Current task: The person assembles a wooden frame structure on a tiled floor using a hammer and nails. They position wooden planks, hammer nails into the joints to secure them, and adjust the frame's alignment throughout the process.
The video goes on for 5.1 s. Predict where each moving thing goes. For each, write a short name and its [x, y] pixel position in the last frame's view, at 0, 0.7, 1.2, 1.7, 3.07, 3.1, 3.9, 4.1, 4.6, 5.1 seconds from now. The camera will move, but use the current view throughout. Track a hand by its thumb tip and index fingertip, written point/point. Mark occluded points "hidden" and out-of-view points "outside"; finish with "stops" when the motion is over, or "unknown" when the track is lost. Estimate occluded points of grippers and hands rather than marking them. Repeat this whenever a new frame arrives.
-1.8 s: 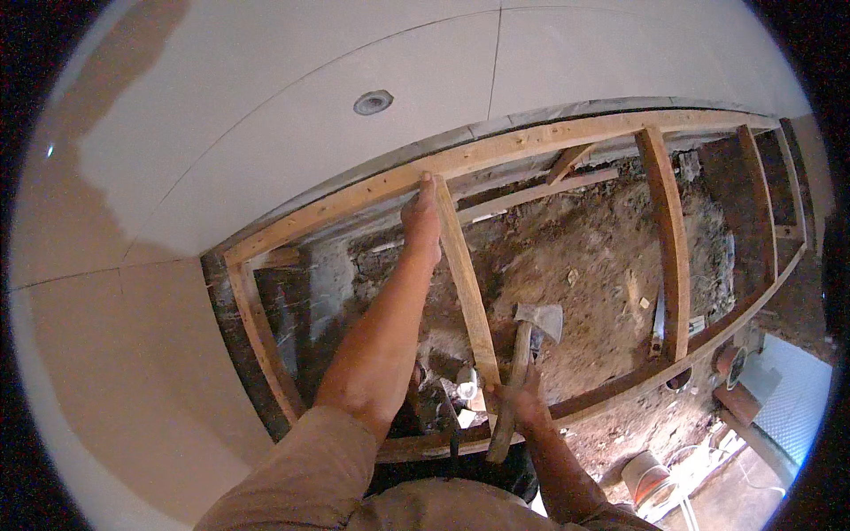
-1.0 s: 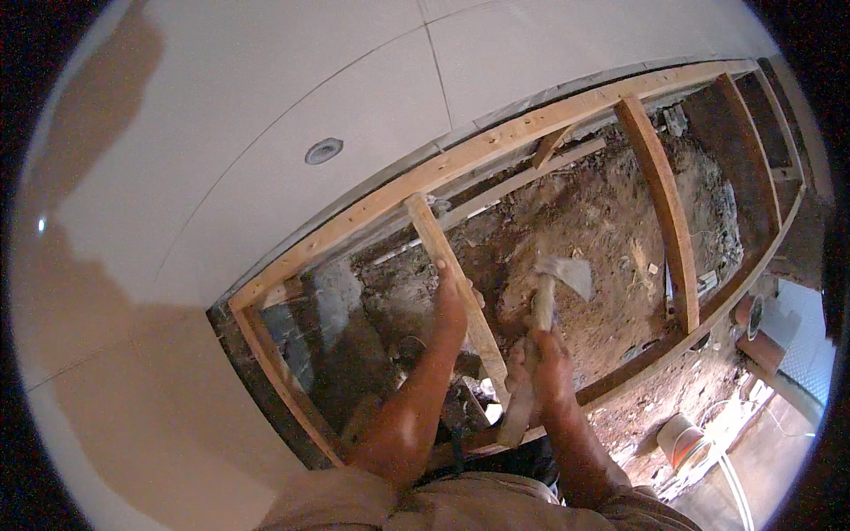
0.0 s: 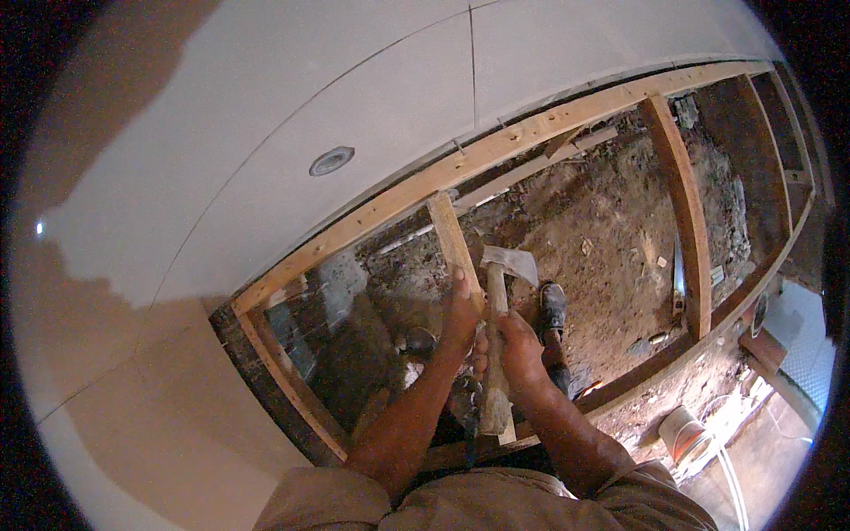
short wooden plank: [474, 295] [476, 293] [472, 292] [468, 301] [467, 313] [467, 314] [470, 313] [472, 317] [484, 310] [520, 293]
hatchet with wooden handle: [498, 323] [498, 322] [501, 300] [515, 311] [538, 303] [534, 304] [519, 302] [514, 295] [558, 313] [602, 331]
left hand: [457, 272]/[477, 282] [456, 269]/[472, 270] [452, 270]/[482, 288] [450, 274]/[470, 283] [444, 270]/[466, 287] [445, 270]/[466, 287] [445, 267]/[467, 283] [445, 269]/[470, 288] [475, 286]/[491, 286] [531, 305]/[512, 276]
right hand: [502, 317]/[490, 324] [484, 336]/[486, 322] [501, 300]/[486, 297] [519, 300]/[505, 298] [541, 293]/[525, 297] [538, 292]/[521, 299] [522, 288]/[504, 292] [510, 284]/[499, 287] [548, 318]/[550, 309] [592, 350]/[597, 326]

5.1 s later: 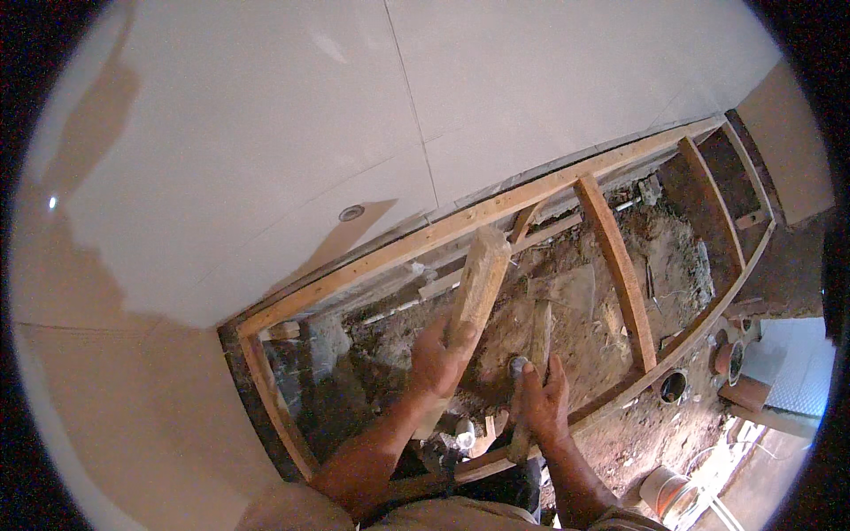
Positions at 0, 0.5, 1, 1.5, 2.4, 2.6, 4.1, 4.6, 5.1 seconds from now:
short wooden plank: [467, 321] [451, 373] [452, 314] [441, 331] [502, 422] [507, 417] [491, 473] [592, 494] [618, 403]
hatchet with wooden handle: [538, 356] [506, 374] [539, 355] [567, 346] [592, 352] [592, 346] [610, 409] [644, 441] [677, 342]
left hand: [473, 326]/[464, 312] [442, 312]/[451, 330] [474, 332]/[443, 316] [445, 333]/[410, 320] [482, 387]/[517, 380] [490, 385]/[521, 385] [482, 439]/[488, 436] [579, 471]/[595, 463] [571, 453]/[565, 447]
right hand: [527, 366]/[536, 356] [491, 381]/[493, 373] [533, 363]/[547, 338] [555, 352]/[574, 330] [588, 366]/[584, 358] [589, 366]/[592, 356] [600, 434]/[599, 411] [627, 451]/[623, 430] [664, 320]/[659, 314]

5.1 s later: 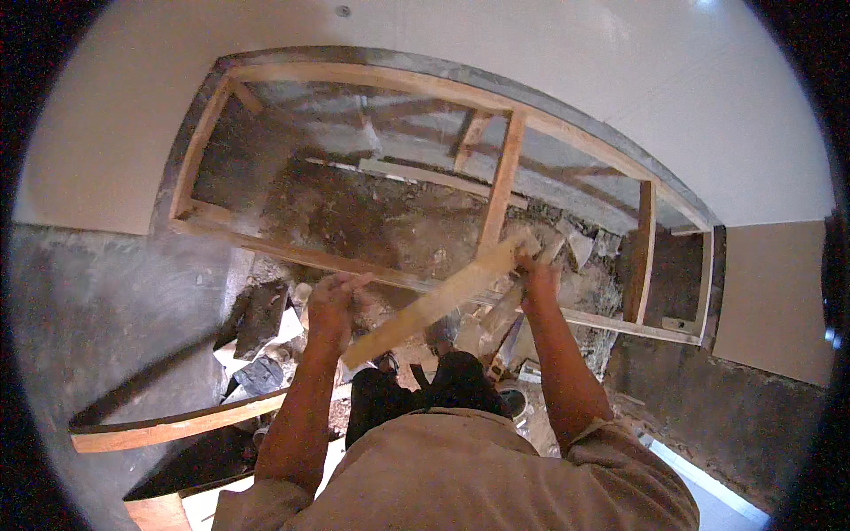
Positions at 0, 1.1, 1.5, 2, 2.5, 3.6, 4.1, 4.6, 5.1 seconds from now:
short wooden plank: [436, 304] [437, 294] [423, 304] [415, 313] [469, 261] [439, 283] [441, 283] [437, 280] [440, 275]
hatchet with wooden handle: [525, 289] [521, 251] [520, 251] [518, 253] [521, 257] [552, 235] [566, 246] [548, 256] [529, 260]
left hand: [356, 281]/[356, 277] [495, 229]/[494, 223] [485, 225]/[486, 217] [472, 218]/[477, 217] [473, 276]/[457, 260] [513, 244]/[521, 228] [503, 228]/[508, 217] [503, 230]/[507, 219] [492, 225]/[502, 220]
right hand: [520, 252]/[521, 251] [498, 248]/[510, 238] [499, 247]/[507, 238] [501, 247]/[506, 236] [503, 249]/[509, 244] [533, 234]/[546, 231] [553, 253]/[561, 252] [549, 273]/[552, 249] [538, 280]/[541, 253]

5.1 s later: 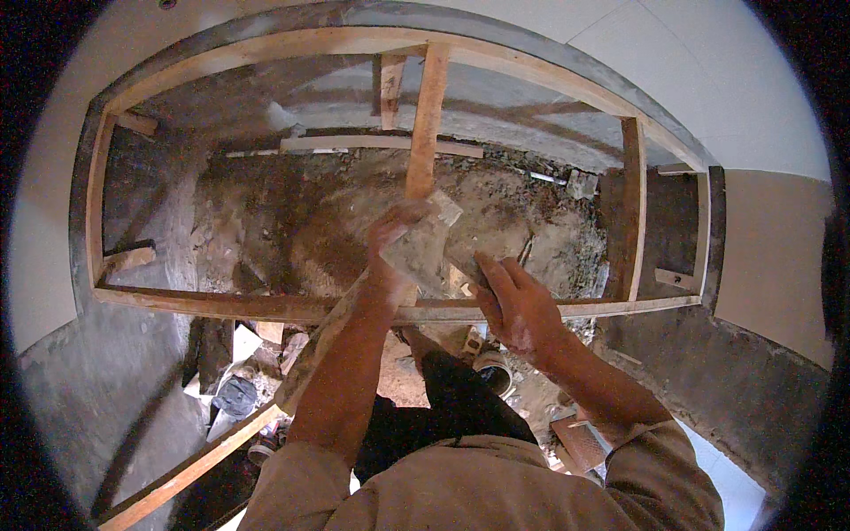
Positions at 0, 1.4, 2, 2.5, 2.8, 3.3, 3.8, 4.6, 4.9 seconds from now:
short wooden plank: [348, 305] [348, 336] hidden hidden hidden hidden hidden hidden hidden
hatchet with wooden handle: [467, 268] [529, 318] [168, 355] [64, 422] hidden hidden hidden hidden hidden
left hand: [410, 220]/[425, 209] [402, 292]/[382, 267] unknown
right hand: [484, 295]/[483, 257] [515, 290]/[515, 286] [165, 387]/[175, 320] [95, 447]/[76, 425] unknown

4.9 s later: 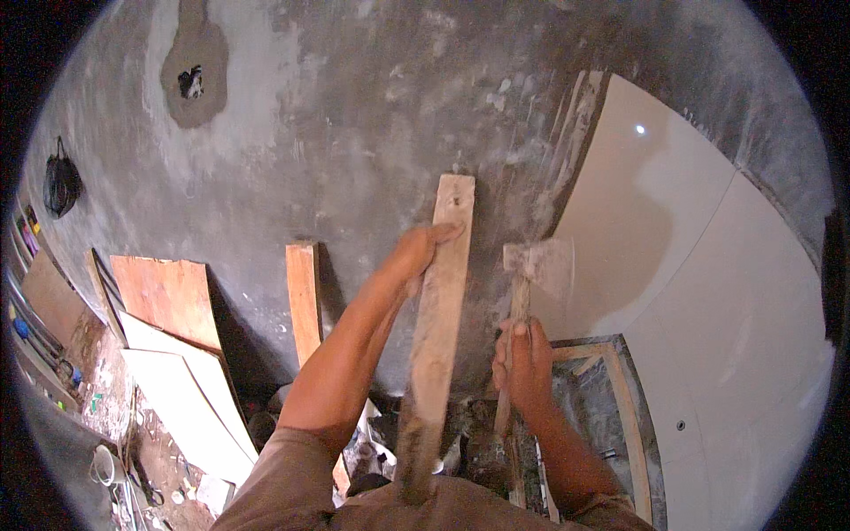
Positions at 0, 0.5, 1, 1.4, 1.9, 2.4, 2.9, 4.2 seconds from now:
short wooden plank: [438, 325] [461, 329] [470, 326] [465, 333] stops
hatchet with wooden handle: [518, 316] [532, 271] [530, 240] [527, 241] [557, 267] [571, 300] [525, 247] [590, 265]
left hand: [460, 230]/[456, 239] [466, 213]/[481, 233] [465, 214]/[470, 235] stops
right hand: [517, 324]/[504, 328] [525, 290]/[527, 286] [526, 266]/[530, 267] [519, 268]/[532, 260] [536, 280]/[540, 267] [532, 276]/[546, 269] [526, 269]/[536, 264] [545, 275]/[551, 273]

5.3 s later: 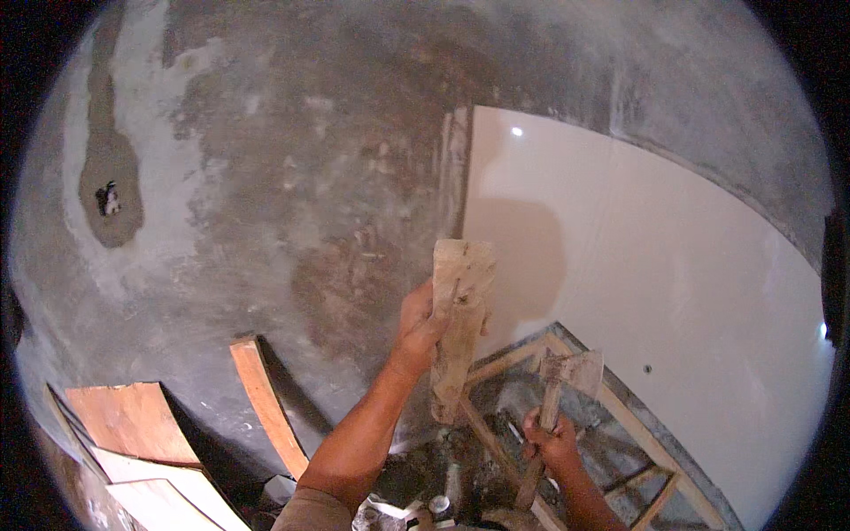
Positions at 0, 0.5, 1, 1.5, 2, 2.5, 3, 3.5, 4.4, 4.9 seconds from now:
short wooden plank: [458, 332] [534, 429] [580, 483] [603, 500] [570, 479] [575, 453] [576, 460] [572, 471] [584, 452] [582, 453]
hatchet with wooden handle: [547, 414] [551, 472] [587, 507] [608, 517] [578, 491] [578, 465] [573, 478] [593, 480] [592, 461] [590, 459]
left hand: [449, 311]/[468, 284] [525, 358]/[560, 371] [581, 461]/[577, 467] [515, 450]/[513, 453] [546, 484]/[537, 489] [546, 470]/[541, 478] [557, 477]/[554, 482] [547, 498]/[545, 497] [551, 487]/[542, 490] [547, 489]/[539, 489]
right hand: [524, 425]/[529, 426] [535, 485]/[530, 473] [582, 496]/[572, 502] [608, 497]/[597, 502] [579, 475]/[572, 480] [578, 450]/[571, 459] [575, 460]/[573, 465] [586, 470]/[587, 479] [592, 445]/[586, 450] [590, 444]/[586, 449]

